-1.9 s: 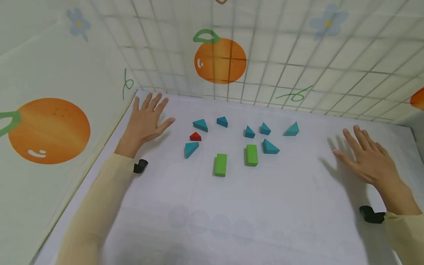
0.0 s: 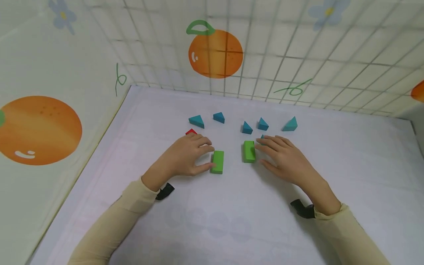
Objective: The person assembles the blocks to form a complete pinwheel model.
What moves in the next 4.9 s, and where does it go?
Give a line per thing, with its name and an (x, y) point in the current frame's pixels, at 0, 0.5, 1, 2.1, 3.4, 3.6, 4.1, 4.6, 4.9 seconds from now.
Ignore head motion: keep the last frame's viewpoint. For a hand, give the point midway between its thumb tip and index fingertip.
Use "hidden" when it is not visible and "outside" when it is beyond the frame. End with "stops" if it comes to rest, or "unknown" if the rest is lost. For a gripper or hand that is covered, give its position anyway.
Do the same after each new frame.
green rectangular block: (218, 162) (218, 162) (220, 162) (223, 162) (226, 162) stops
green rectangular block: (249, 152) (249, 152) (249, 151) (246, 149) (239, 144) (237, 143) (235, 142) (231, 142) (231, 142)
left hand: (212, 158) (214, 165) (216, 166) (218, 167) (221, 167) stops
right hand: (257, 154) (251, 156) (250, 157) (246, 155) (240, 154) (238, 152) (235, 151) stops

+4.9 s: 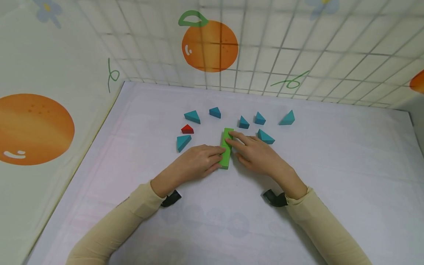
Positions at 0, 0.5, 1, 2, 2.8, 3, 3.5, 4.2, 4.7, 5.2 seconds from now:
small blue triangular block: (243, 123) (243, 123) (243, 123) (243, 123) (237, 123) (236, 122) (229, 123) stops
right hand: (230, 148) (229, 148) (230, 148) (243, 127) (238, 126) (238, 127) (232, 129) stops

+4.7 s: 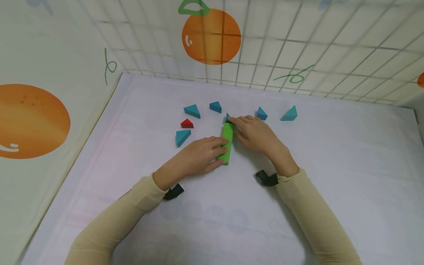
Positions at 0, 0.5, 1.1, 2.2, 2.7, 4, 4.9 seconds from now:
large teal triangular block: hidden hidden hidden (264, 134) (264, 133) (246, 127) (238, 121)
right hand: (231, 125) (231, 126) (231, 127) (267, 132) (264, 138) (248, 131) (239, 126)

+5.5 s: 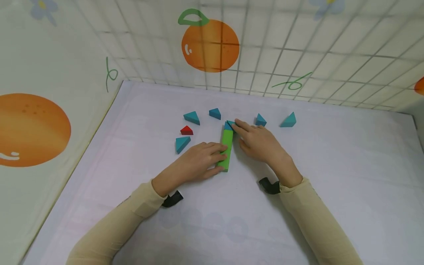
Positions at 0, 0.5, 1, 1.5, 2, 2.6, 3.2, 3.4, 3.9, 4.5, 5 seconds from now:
small blue triangular block: (260, 120) (260, 120) (260, 120) (260, 120) (260, 120) (260, 120) (259, 120) (259, 119) (257, 120) (252, 119) (243, 120)
right hand: (234, 133) (234, 133) (235, 133) (235, 133) (232, 134) (254, 124) (255, 129) (255, 128) (256, 125) (253, 127) (246, 125)

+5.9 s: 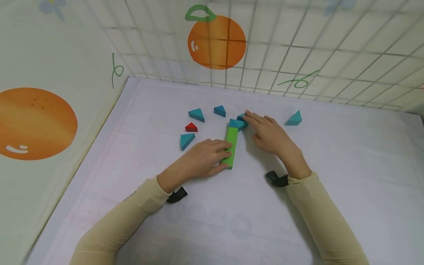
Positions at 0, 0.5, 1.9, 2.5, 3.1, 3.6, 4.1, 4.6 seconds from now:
right hand: (248, 125) (242, 125) (234, 125) unknown

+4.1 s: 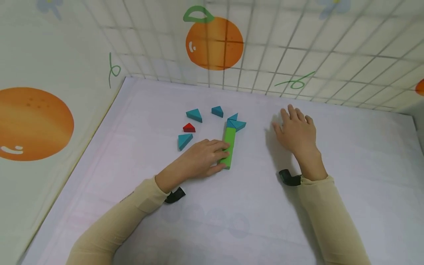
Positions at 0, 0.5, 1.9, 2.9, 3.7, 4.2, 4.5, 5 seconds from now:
large teal triangular block: (292, 117) (294, 114) (276, 116) (259, 107) (252, 107) (245, 106) (242, 107) (241, 107)
right hand: (275, 117) (276, 123) (269, 120) (253, 113) (248, 112) (243, 113) (238, 113) (239, 114)

